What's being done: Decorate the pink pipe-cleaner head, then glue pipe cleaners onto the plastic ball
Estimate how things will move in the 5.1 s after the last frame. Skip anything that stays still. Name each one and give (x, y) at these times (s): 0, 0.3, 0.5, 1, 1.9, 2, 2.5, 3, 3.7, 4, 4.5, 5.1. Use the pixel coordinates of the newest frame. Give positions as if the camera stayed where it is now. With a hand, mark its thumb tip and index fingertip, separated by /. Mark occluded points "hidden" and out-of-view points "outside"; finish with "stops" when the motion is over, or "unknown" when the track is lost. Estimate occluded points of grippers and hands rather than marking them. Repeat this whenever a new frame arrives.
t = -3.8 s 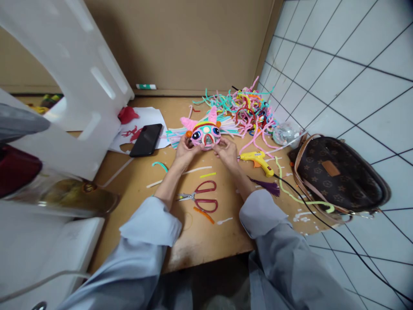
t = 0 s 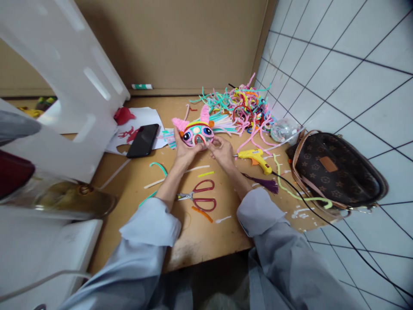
yellow hot glue gun: (254, 156) (254, 156) (254, 156) (254, 156) (253, 155) (253, 156) (248, 146) (232, 139) stops

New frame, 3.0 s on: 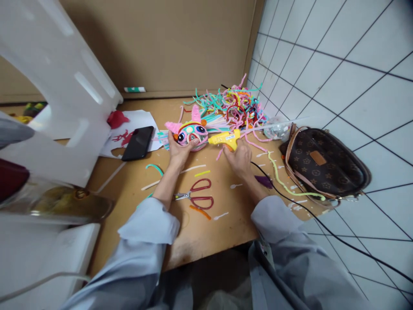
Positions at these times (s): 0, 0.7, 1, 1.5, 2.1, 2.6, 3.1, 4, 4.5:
yellow hot glue gun: (226, 138) (224, 138) (224, 138) (224, 138) (225, 138) (232, 152) (233, 149) (246, 153) (246, 153)
right hand: (226, 146)/(231, 144) (223, 146)/(228, 145) (223, 146)/(228, 145) (223, 146)/(227, 145) (223, 145)/(228, 146) (232, 158)/(238, 155) (235, 156)/(240, 152) (210, 140)/(206, 139) (204, 143)/(203, 145)

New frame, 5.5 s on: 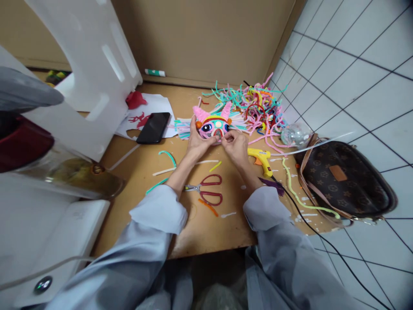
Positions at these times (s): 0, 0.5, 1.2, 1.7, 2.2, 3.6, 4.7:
right hand: (223, 138)/(223, 142) (223, 139)/(223, 142) (224, 139)/(223, 142) (224, 140)/(223, 143) (225, 140)/(223, 143) (222, 139)/(226, 135) (225, 141)/(223, 130)

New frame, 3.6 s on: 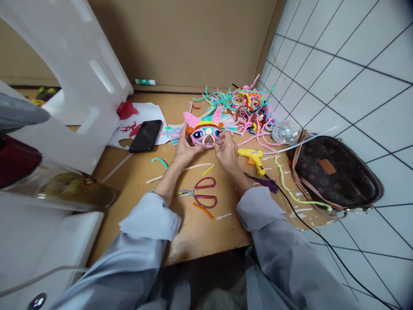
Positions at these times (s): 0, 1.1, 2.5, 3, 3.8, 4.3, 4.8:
right hand: (214, 142)/(217, 137) (216, 144)/(213, 133) (213, 143)/(207, 141) (217, 144)/(210, 137) (218, 144)/(213, 139) (217, 145)/(213, 139) (217, 145)/(215, 137)

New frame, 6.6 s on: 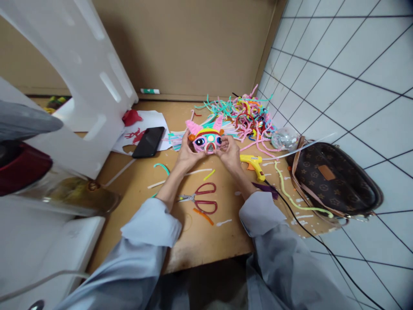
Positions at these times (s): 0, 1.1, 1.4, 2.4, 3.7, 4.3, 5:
left hand: (210, 152)/(192, 127) (209, 153)/(191, 127) (210, 153)/(191, 127) (209, 151)/(191, 128) (207, 149)/(188, 128) (208, 150)/(191, 127) (195, 143)/(186, 131)
right hand: (213, 151)/(219, 141) (208, 148)/(222, 134) stops

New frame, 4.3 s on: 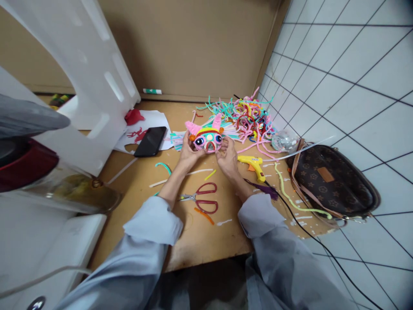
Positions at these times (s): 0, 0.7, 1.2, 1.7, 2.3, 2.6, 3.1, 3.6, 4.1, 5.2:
left hand: (210, 150)/(193, 128) (196, 143)/(188, 131) (196, 139)/(188, 132) (194, 139)/(188, 133) (195, 140)/(188, 134) (189, 144)/(185, 136) (175, 142)/(178, 146) (187, 152)/(191, 152) (196, 156)/(199, 162) (207, 166)/(210, 167)
right hand: (216, 152)/(221, 138) (216, 150)/(224, 136) (215, 151)/(223, 135) (215, 151)/(221, 136) (215, 150)/(222, 136) (221, 149)/(227, 135) (222, 150)/(217, 148) (215, 166)/(211, 167) (215, 174)/(210, 175) (213, 165)/(211, 167)

